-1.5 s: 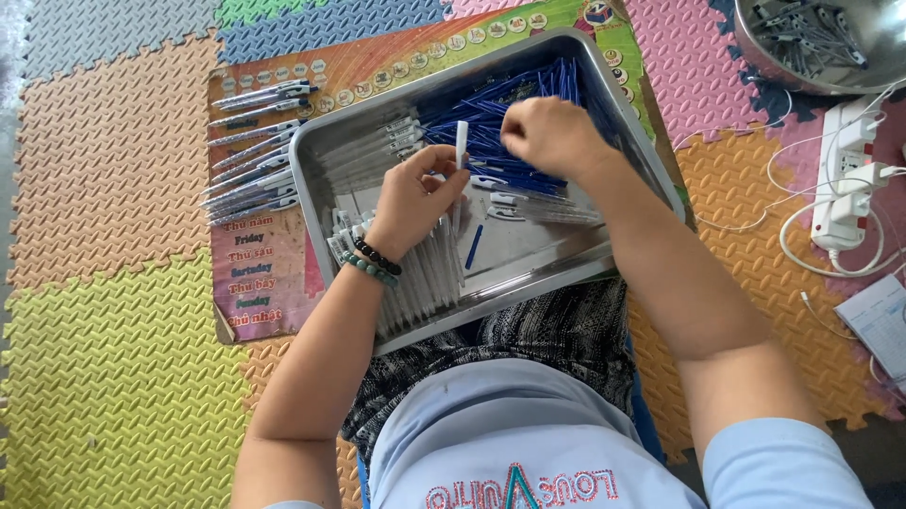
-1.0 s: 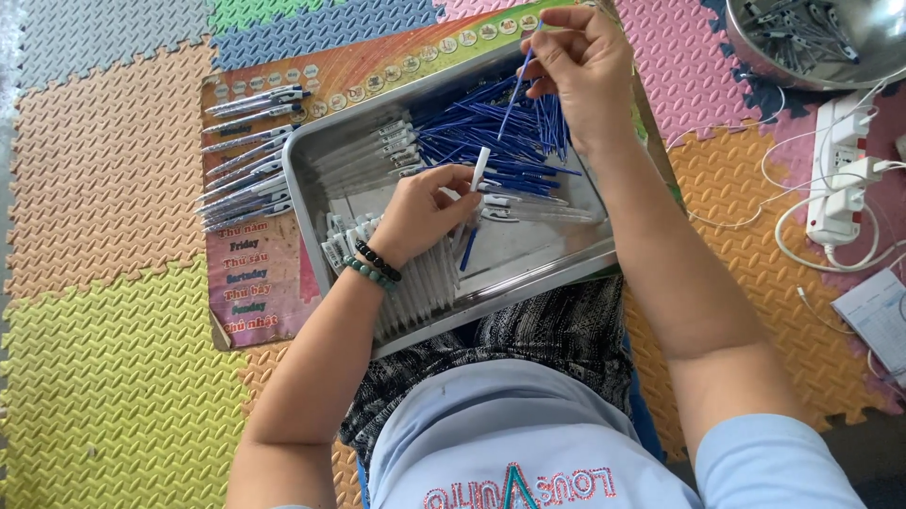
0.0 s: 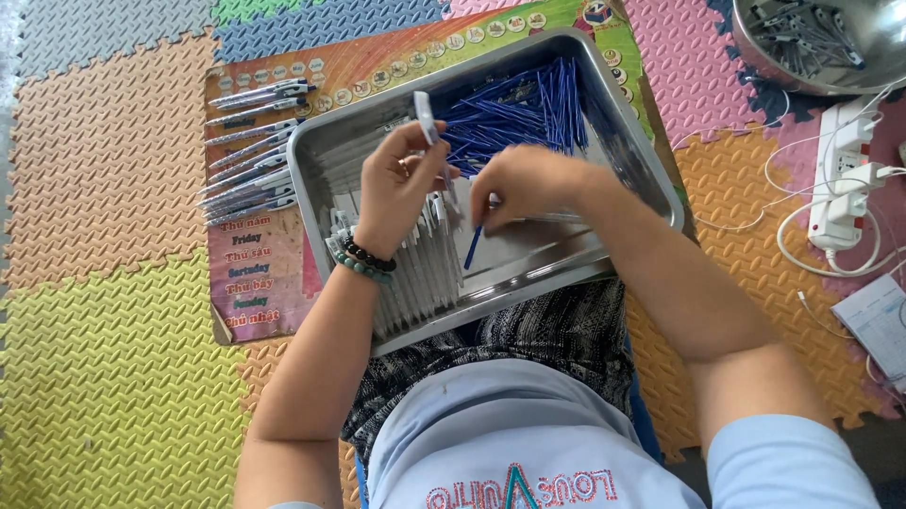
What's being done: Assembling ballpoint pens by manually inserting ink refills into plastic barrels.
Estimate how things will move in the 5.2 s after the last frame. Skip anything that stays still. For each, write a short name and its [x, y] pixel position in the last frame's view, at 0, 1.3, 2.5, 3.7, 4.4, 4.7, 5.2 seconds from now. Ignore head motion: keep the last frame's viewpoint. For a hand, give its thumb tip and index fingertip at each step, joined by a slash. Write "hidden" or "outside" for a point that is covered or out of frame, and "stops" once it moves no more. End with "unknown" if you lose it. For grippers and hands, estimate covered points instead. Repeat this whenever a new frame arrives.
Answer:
clear pen barrel with white clip: [433, 144] [466, 182] [463, 178] [278, 114] hidden hidden hidden
short blue pen plunger: [473, 247] [486, 105] hidden hidden hidden hidden hidden
left hand: [440, 146]/[442, 125] [476, 180]/[483, 158] [473, 177]/[478, 157] [289, 112]/[288, 86] [244, 181]/[263, 154] [467, 211]/[486, 208] [495, 222]/[497, 210]
right hand: [488, 233]/[477, 228] [483, 97]/[484, 84] [475, 117]/[477, 123] [490, 117]/[493, 114] [540, 174]/[533, 171] [526, 156]/[522, 148] [509, 136]/[506, 121]

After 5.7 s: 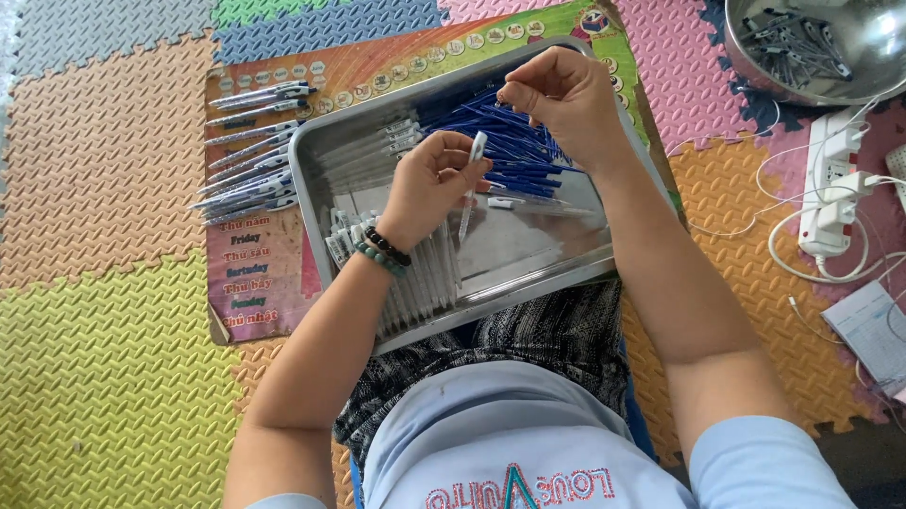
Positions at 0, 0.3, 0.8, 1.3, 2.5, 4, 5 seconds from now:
clear pen barrel with white clip: [471, 185] [472, 184] [467, 181] [450, 168] [479, 191] [450, 161] [472, 185]
left hand: [488, 167]/[477, 154] [487, 167]/[477, 153] [482, 161]/[471, 147] [456, 148]/[454, 120] [488, 179]/[489, 148] [450, 141]/[434, 99] [478, 168]/[478, 140]
right hand: [503, 88]/[504, 82] [483, 117]/[485, 111] [481, 121]/[473, 121] [509, 140]/[512, 132] [501, 84]/[517, 27] [515, 204]/[517, 191] [507, 105]/[488, 68]

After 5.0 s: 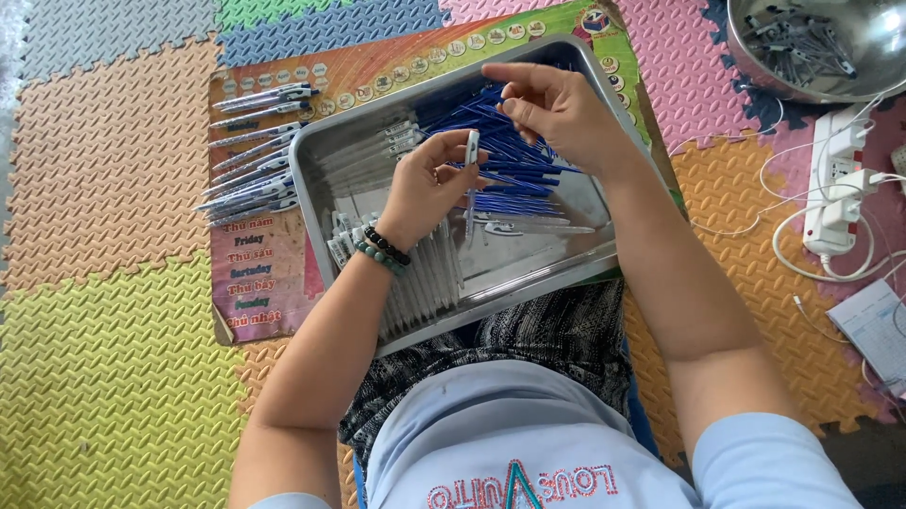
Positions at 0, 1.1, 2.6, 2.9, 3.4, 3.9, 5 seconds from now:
left hand: [478, 168]/[477, 140] [487, 178]/[491, 148] [485, 180]/[489, 145] [486, 184]/[491, 148] [488, 185]/[492, 149] [489, 183]/[496, 149] [475, 172]/[486, 144]
right hand: [506, 105]/[487, 68] [490, 105]/[480, 100] [491, 115]/[478, 120] [492, 118]/[485, 126] [492, 119]/[492, 132] [497, 116]/[483, 123] [500, 105]/[486, 110]

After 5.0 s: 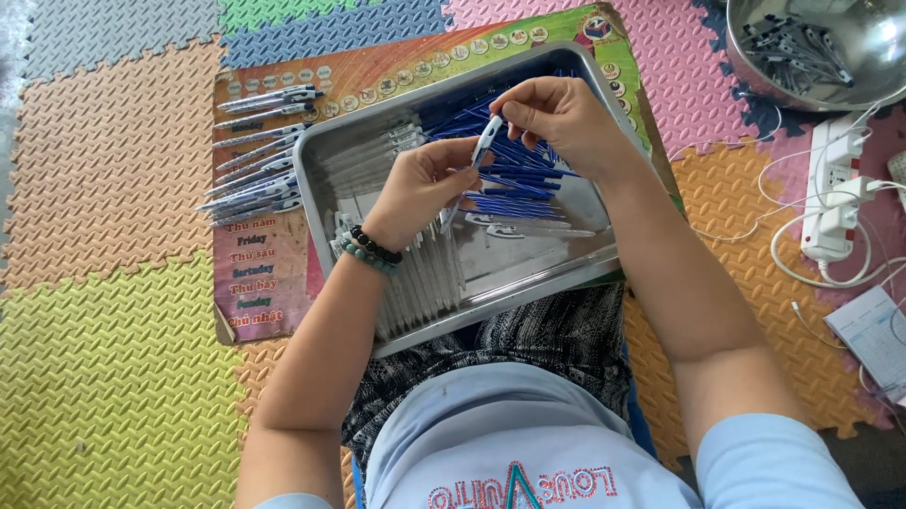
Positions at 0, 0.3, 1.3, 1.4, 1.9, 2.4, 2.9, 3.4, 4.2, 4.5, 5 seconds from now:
clear pen barrel with white clip: [471, 173] [474, 183] [466, 175] [460, 174] [255, 138] hidden hidden hidden hidden hidden hidden
short blue pen plunger: hidden [494, 116] [480, 105] [475, 103] hidden hidden hidden hidden hidden hidden hidden
clear pen barrel with white clip: hidden hidden hidden hidden hidden hidden hidden hidden hidden [561, 241] [494, 191]
rectangular metal tray: [488, 198] [488, 198] [488, 198] [488, 198] [488, 198] [496, 196] [510, 199] [500, 195] stops
left hand: [478, 174]/[489, 146] [477, 163]/[490, 154] [465, 154]/[478, 142] [461, 152]/[473, 139] [252, 155]/[263, 141] [322, 154]/[307, 147] [385, 153]/[377, 128] [439, 177]/[440, 156] [531, 245]/[527, 218] [519, 246]/[511, 228] [495, 179]/[488, 162]
right hand: [504, 107]/[490, 113] [495, 112]/[480, 105] [498, 103]/[482, 94] [500, 104]/[483, 93] [507, 130]/[504, 122] [548, 131]/[552, 121] [501, 244]/[498, 240] [473, 148]/[475, 147] [524, 91]/[525, 96] [519, 107]/[517, 96] [505, 130]/[511, 121]

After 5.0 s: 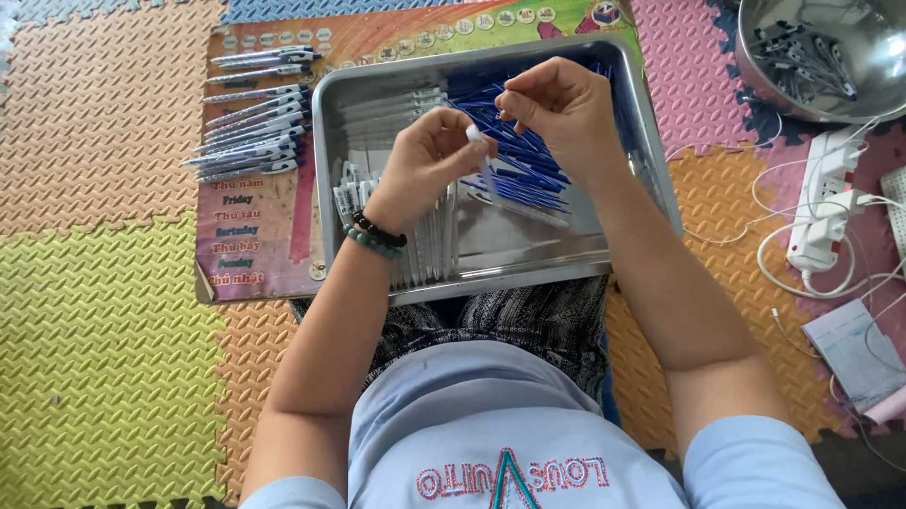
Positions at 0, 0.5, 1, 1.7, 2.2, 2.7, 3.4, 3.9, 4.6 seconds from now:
thin blue ink refill: hidden hidden hidden hidden hidden hidden [517, 67] [488, 173] hidden
left hand: [484, 151]/[479, 134] [492, 154]/[498, 136] [492, 155]/[500, 138] [474, 140]/[487, 120] [466, 126]/[480, 99] [483, 141]/[487, 107] [500, 163]/[502, 134] [497, 161]/[503, 130] [486, 152]/[484, 114]
right hand: [498, 101]/[505, 92] [492, 113]/[500, 106] [495, 113]/[504, 107] [498, 118]/[488, 113] [489, 157]/[500, 146] [501, 139]/[492, 101] [503, 97]/[509, 63] [504, 96]/[491, 85] [513, 169]/[519, 171]

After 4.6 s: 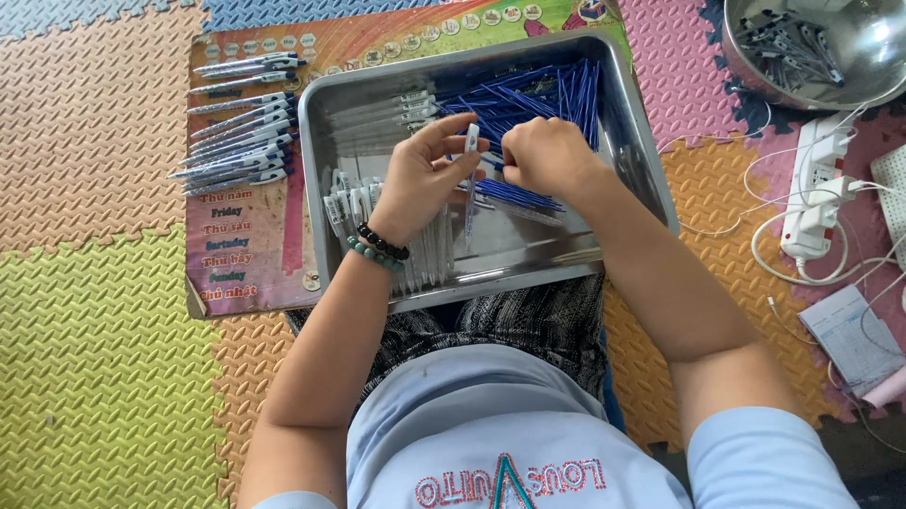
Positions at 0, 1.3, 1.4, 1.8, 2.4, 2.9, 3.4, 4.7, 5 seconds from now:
clear pen barrel with white clip: [471, 181] [476, 189] [476, 189] [476, 188] [475, 189] [472, 194] stops
left hand: [477, 155]/[473, 115] [488, 164]/[493, 136] [489, 164]/[495, 137] [487, 163]/[493, 137] [487, 165]/[493, 136] [483, 161]/[496, 139] [485, 168]/[496, 144] [485, 169]/[499, 148] [485, 170]/[500, 150]
right hand: [505, 169]/[511, 171] [497, 90]/[503, 93] [500, 92]/[497, 91] [499, 93]/[486, 81] [495, 102]/[489, 107] [488, 122]/[497, 129] [488, 124]/[504, 132] [495, 124]/[500, 132] [494, 128]/[505, 133]

